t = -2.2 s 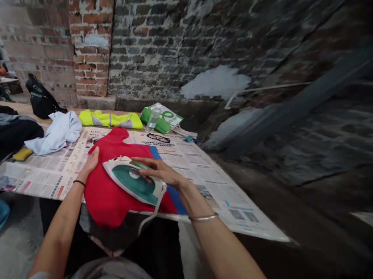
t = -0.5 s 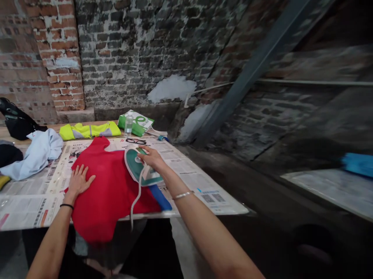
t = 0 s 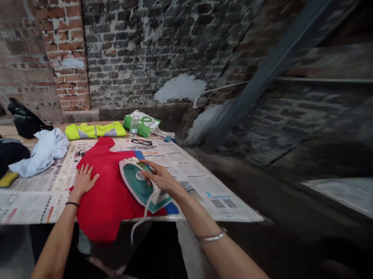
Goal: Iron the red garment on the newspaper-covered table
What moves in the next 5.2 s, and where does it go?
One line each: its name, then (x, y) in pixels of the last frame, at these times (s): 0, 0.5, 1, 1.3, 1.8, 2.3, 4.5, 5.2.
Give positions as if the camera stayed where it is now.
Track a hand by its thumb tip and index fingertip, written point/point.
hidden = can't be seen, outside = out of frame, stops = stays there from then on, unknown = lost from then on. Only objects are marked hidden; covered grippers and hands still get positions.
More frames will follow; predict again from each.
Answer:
teal and white iron: (143, 184) (134, 167) (143, 181) (136, 164) (128, 185) (113, 182) (109, 176) (144, 186)
left hand: (98, 175)/(92, 167) (97, 174)/(92, 167) (97, 174)/(92, 167) (96, 173)/(92, 167) (88, 166)/(85, 161) (83, 163)/(80, 159) unknown
right hand: (138, 171)/(136, 160) (127, 156)/(128, 148) (139, 169)/(138, 159) (130, 153)/(130, 149) (126, 177)/(120, 168) (106, 174)/(100, 166) (104, 169)/(99, 165) (145, 179)/(136, 172)

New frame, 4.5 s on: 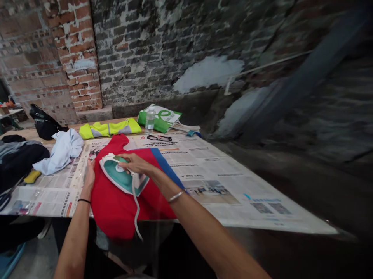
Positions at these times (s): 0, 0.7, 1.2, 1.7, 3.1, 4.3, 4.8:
teal and white iron: (124, 174) (163, 184) (139, 187) (136, 191) (136, 191) hidden (179, 199)
right hand: (118, 167)/(113, 162) (164, 177)/(153, 169) (127, 184)/(135, 179) (126, 187)/(133, 179) (123, 182)/(131, 175) unknown

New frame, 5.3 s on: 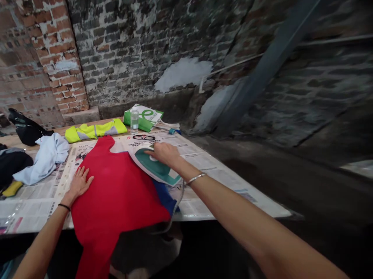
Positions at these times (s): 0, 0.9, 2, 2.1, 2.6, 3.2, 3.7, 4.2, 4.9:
teal and white iron: (155, 164) (113, 185) (148, 166) (146, 174) (128, 196) (114, 205) (144, 177) (144, 176) (108, 199)
left hand: (91, 177)/(88, 170) (80, 176)/(82, 172) (83, 178)/(84, 174) (83, 178)/(84, 174) (82, 178)/(82, 172) (78, 176)/(80, 171) (85, 179)/(82, 172) (84, 178)/(83, 173) (75, 175)/(79, 170)
right hand: (145, 152)/(154, 151) (99, 179)/(110, 172) (134, 156)/(147, 153) (134, 163)/(145, 161) (113, 186)/(125, 179) (103, 203)/(113, 192) (130, 166)/(143, 163) (131, 165)/(143, 164) (92, 191)/(104, 183)

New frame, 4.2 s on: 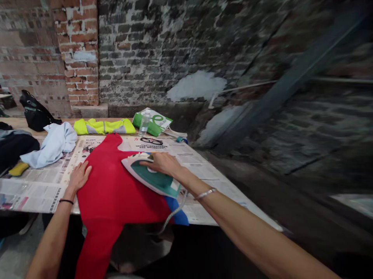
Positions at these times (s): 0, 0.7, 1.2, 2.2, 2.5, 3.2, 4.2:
teal and white iron: (151, 174) (115, 189) (157, 181) (117, 153) (138, 152) (164, 170) (113, 167)
left hand: (90, 167)/(88, 162) (82, 163)/(85, 159) (89, 168)/(88, 164) (91, 156)/(88, 150) (94, 159)/(91, 152) (136, 231)/(141, 200) (113, 225)/(136, 210)
right hand: (140, 162)/(151, 162) (101, 180)/(112, 174) (144, 167)/(156, 166) (108, 149)/(114, 145) (129, 147)/(137, 145) (154, 161)/(159, 157) (101, 160)/(109, 154)

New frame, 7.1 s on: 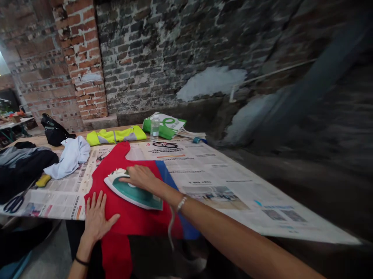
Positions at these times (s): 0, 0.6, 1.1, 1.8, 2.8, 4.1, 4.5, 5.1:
teal and white iron: (134, 190) (138, 211) (159, 203) (174, 188) (149, 176) (158, 206) (147, 174) (131, 210)
left hand: (116, 214)/(106, 195) (89, 207)/(91, 196) stops
right hand: (118, 178)/(129, 176) (127, 207)/(134, 197) (143, 192)/(152, 187) (159, 174)/(169, 176) (142, 158)/(142, 168) (148, 181)/(153, 195) (140, 153)/(141, 166) (119, 187)/(128, 201)

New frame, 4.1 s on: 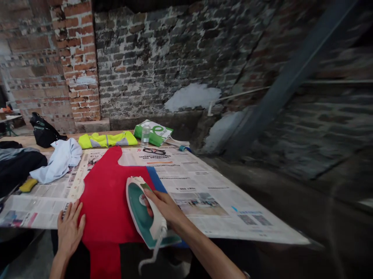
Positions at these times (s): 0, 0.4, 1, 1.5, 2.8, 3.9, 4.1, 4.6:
teal and white iron: (149, 212) (138, 180) (123, 218) (107, 194) (157, 201) (134, 179) (148, 196) (159, 188)
right hand: (140, 187)/(144, 201) (132, 159)/(132, 171) (112, 193)/(120, 208) (96, 179)/(102, 189) (146, 178)/(151, 190) (126, 165)/(130, 174) (137, 175)/(142, 186) (150, 168)/(154, 178)

